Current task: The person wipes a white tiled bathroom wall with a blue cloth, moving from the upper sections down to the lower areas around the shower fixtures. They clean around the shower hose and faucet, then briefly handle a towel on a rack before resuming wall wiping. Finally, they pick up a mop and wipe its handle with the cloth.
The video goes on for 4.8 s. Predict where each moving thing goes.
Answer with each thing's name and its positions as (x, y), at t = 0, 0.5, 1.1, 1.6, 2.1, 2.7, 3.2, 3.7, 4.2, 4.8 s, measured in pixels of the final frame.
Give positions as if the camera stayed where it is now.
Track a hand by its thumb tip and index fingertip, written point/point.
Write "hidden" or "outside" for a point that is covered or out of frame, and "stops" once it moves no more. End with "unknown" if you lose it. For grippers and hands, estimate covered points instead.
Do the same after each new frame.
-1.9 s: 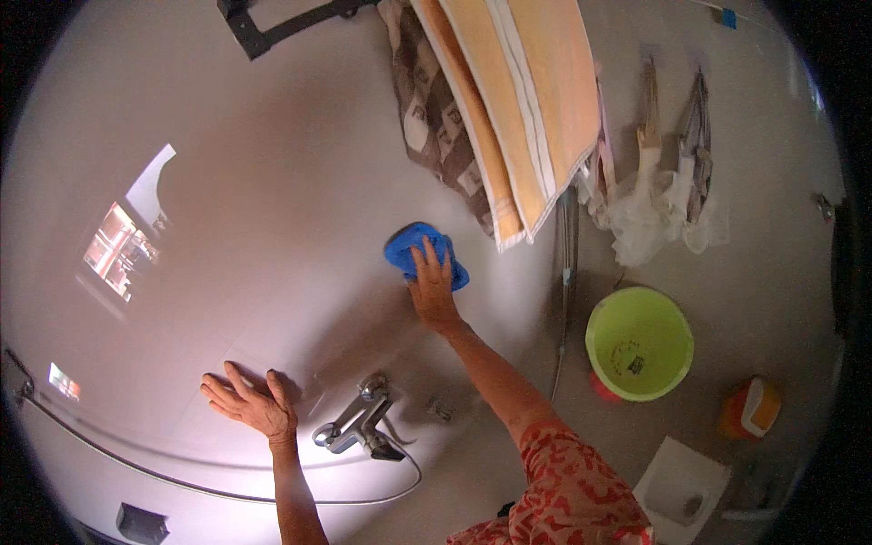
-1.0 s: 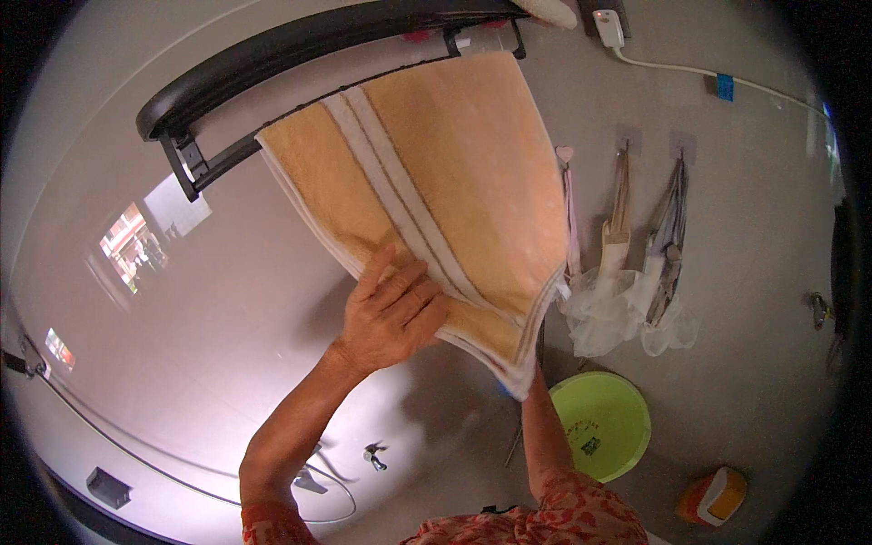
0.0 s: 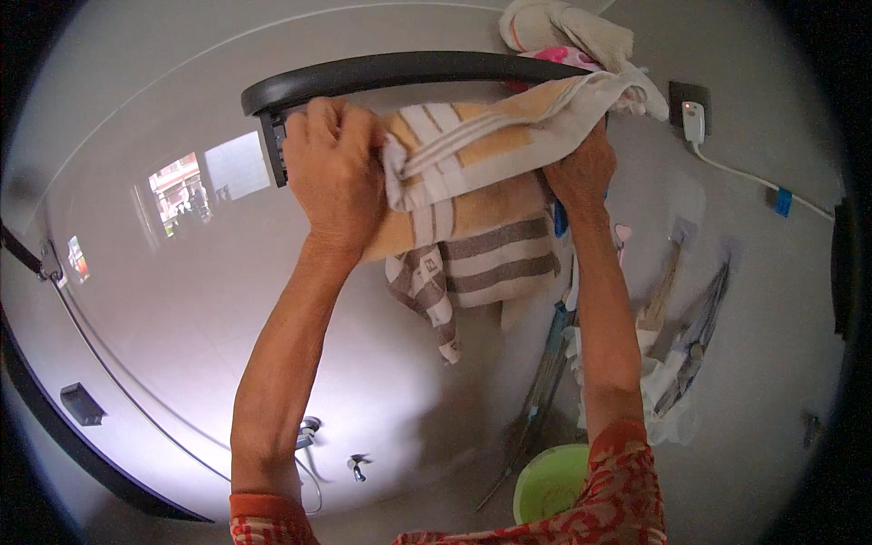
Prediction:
blue cleaning cloth: (559, 218) (549, 143) (570, 231) (542, 297) (513, 352) (438, 350) (499, 335) (415, 371) (412, 362) (396, 418)
orange towel with white stripes: (470, 163) (452, 167) (473, 163) (362, 162) stops
left hand: (362, 139)/(365, 126) (384, 134)/(354, 134) (418, 163)/(409, 117) (400, 256)/(383, 229) (409, 313)/(422, 297) (375, 309)/(396, 294) (371, 311)/(395, 295) (350, 349)/(364, 329) (307, 357)/(314, 336) (305, 359)/(313, 336)
right hand: (538, 125)/(570, 97) (507, 101)/(527, 108) (574, 207)/(587, 186) (553, 281)/(564, 269) (521, 345)/(528, 333) (402, 349)/(402, 341) (508, 329)/(521, 318) (404, 360)/(423, 341) (407, 367)/(418, 349) (406, 408)/(423, 414)

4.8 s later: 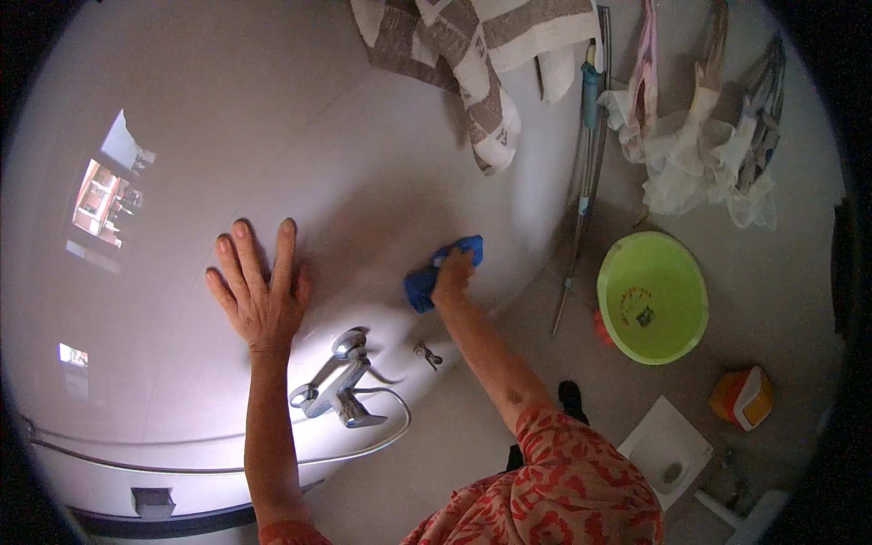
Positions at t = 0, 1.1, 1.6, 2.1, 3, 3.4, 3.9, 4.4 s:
blue cleaning cloth: (439, 271) (444, 282) (420, 197) (500, 143) (515, 146) (557, 79) (542, 118) (548, 126)
left hand: (295, 265)/(286, 226) (298, 263)/(289, 225) (299, 259)/(286, 223) (288, 272)/(273, 238) (296, 271)/(264, 240) (355, 221)/(338, 184) (354, 212)/(347, 172) (358, 214)/(346, 175)
right hand: (446, 253)/(467, 251) (459, 264)/(463, 260) (417, 215)/(417, 181) (492, 159)/(502, 122) (514, 146)/(519, 116) (540, 85)/(559, 58) (532, 119)/(552, 101) (539, 136)/(550, 104)

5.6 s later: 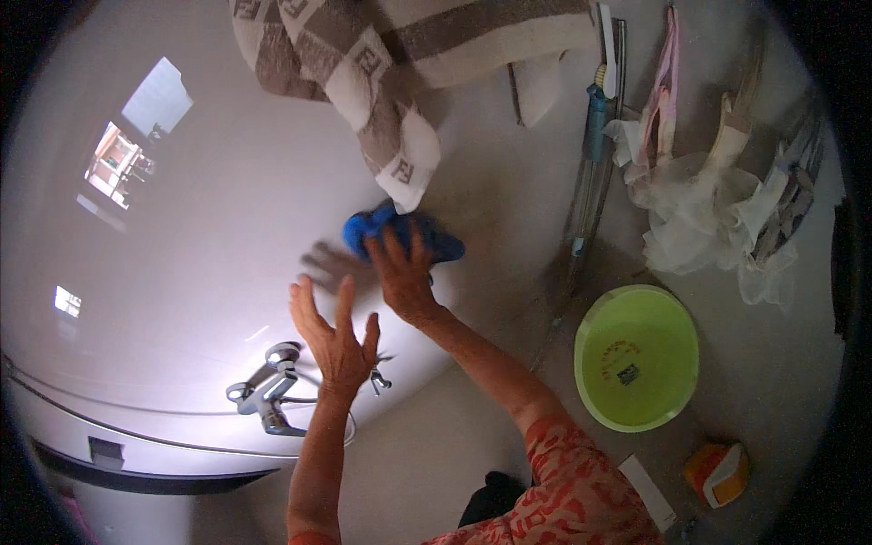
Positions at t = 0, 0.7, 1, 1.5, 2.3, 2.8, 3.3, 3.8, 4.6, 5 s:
blue cleaning cloth: (401, 236) (534, 212) (499, 210) (451, 231) (449, 207) (412, 272) (393, 240) (417, 284) (330, 293) (355, 328)
left hand: (366, 316)/(347, 280) (419, 330)/(393, 310) (427, 326)/(392, 311) (427, 313)/(384, 301) (438, 310)/(397, 293) (436, 311)/(398, 293) (438, 311)/(404, 293) (440, 313)/(408, 302) (433, 332)/(405, 318) (434, 329)/(408, 316)
right hand: (383, 265)/(370, 237) (532, 201)/(551, 186) (480, 216)/(493, 193) (443, 242)/(433, 230) (431, 209)/(430, 202) (402, 281)/(388, 285) (383, 247)/(365, 252) (413, 295)/(399, 297) (330, 299)/(307, 309) (357, 339)/(340, 351)

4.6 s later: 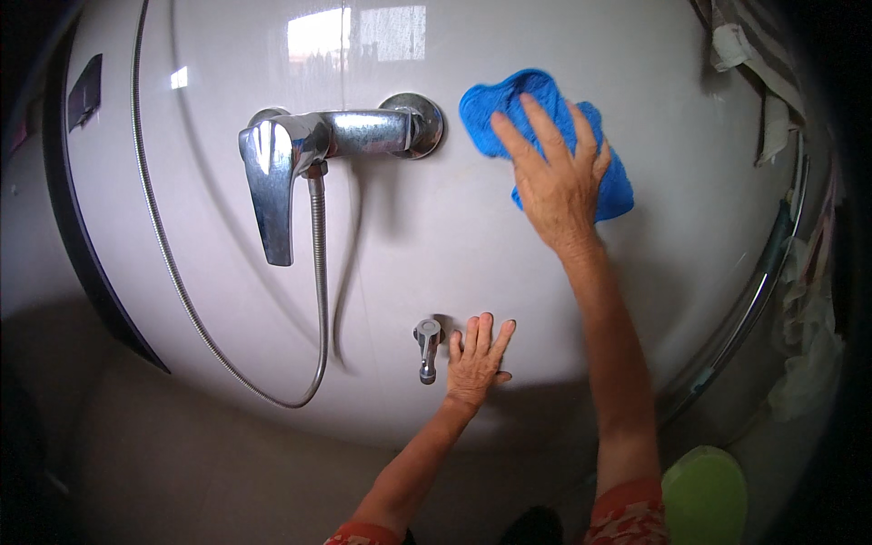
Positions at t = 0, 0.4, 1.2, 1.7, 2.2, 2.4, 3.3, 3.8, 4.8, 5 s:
blue cleaning cloth: (542, 140) (480, 252) (497, 213) (595, 236) (643, 265) (673, 276) (671, 305) (574, 299) (628, 315) (553, 318)
left hand: (506, 378)/(508, 325) (507, 378)/(508, 329) (506, 378)/(507, 325) (497, 377)/(487, 322) (487, 377)/(474, 317) stops
right hand: (520, 159)/(499, 127) (459, 276)/(430, 262) (480, 227)/(454, 206) (566, 243)/(576, 214) (623, 263)/(633, 243) (655, 272)/(674, 254) (657, 293)/(676, 284) (545, 307)/(555, 286) (598, 306)/(627, 291) (525, 325)/(533, 305)

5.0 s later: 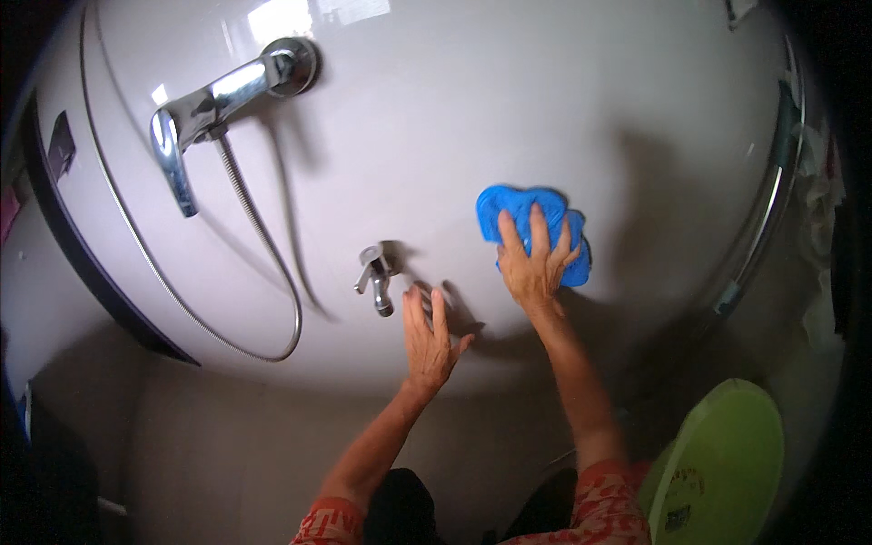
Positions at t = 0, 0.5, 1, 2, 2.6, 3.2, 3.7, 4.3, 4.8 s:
blue cleaning cloth: (531, 232) (479, 149) (463, 284) (484, 250) (597, 249) (569, 237) (669, 257) (623, 286) (494, 280)
left hand: (467, 337)/(437, 290) (437, 327)/(382, 290) (434, 329)/(384, 290) (429, 336)/(378, 293) (415, 333)/(368, 290) (431, 329)/(370, 287) (426, 332)/(361, 293) (432, 334)/(370, 292) (411, 330)/(383, 294)
right hand: (504, 245)/(502, 219) (458, 169)/(436, 140) (437, 299)/(420, 288) (457, 266)/(448, 246) (566, 255)/(582, 233) (537, 245)/(551, 219) (653, 249)/(676, 240) (604, 273)/(636, 271) (460, 291)/(465, 268)

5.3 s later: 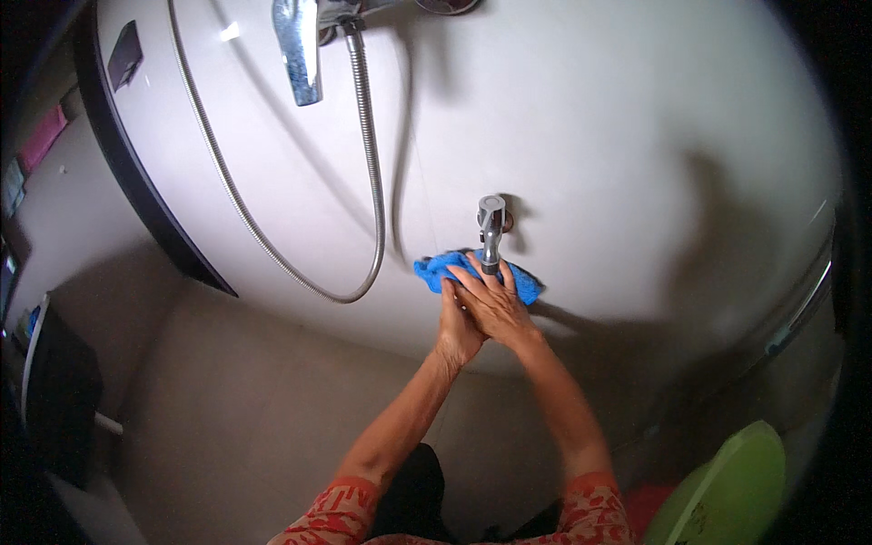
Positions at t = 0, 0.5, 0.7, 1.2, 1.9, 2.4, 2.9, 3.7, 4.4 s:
blue cleaning cloth: (474, 275) (459, 235) (440, 195) (448, 98) (441, 234) (376, 292) (427, 287) (425, 322) (524, 300)
left hand: (454, 280)/(487, 281) (471, 225)/(419, 207) (459, 188)/(426, 156) (476, 105)/(459, 60) (464, 232)/(424, 208) (370, 294)/(363, 290) (442, 291)/(418, 285) (409, 315)/(413, 318) (525, 286)/(544, 283)
right hand: (473, 299)/(461, 279) (623, 232)/(637, 199) (616, 226)/(632, 194) (616, 230)/(637, 196) (614, 231)/(638, 197) (609, 230)/(632, 193) (606, 227)/(627, 191) (610, 236)/(637, 200) (567, 293)/(587, 240)

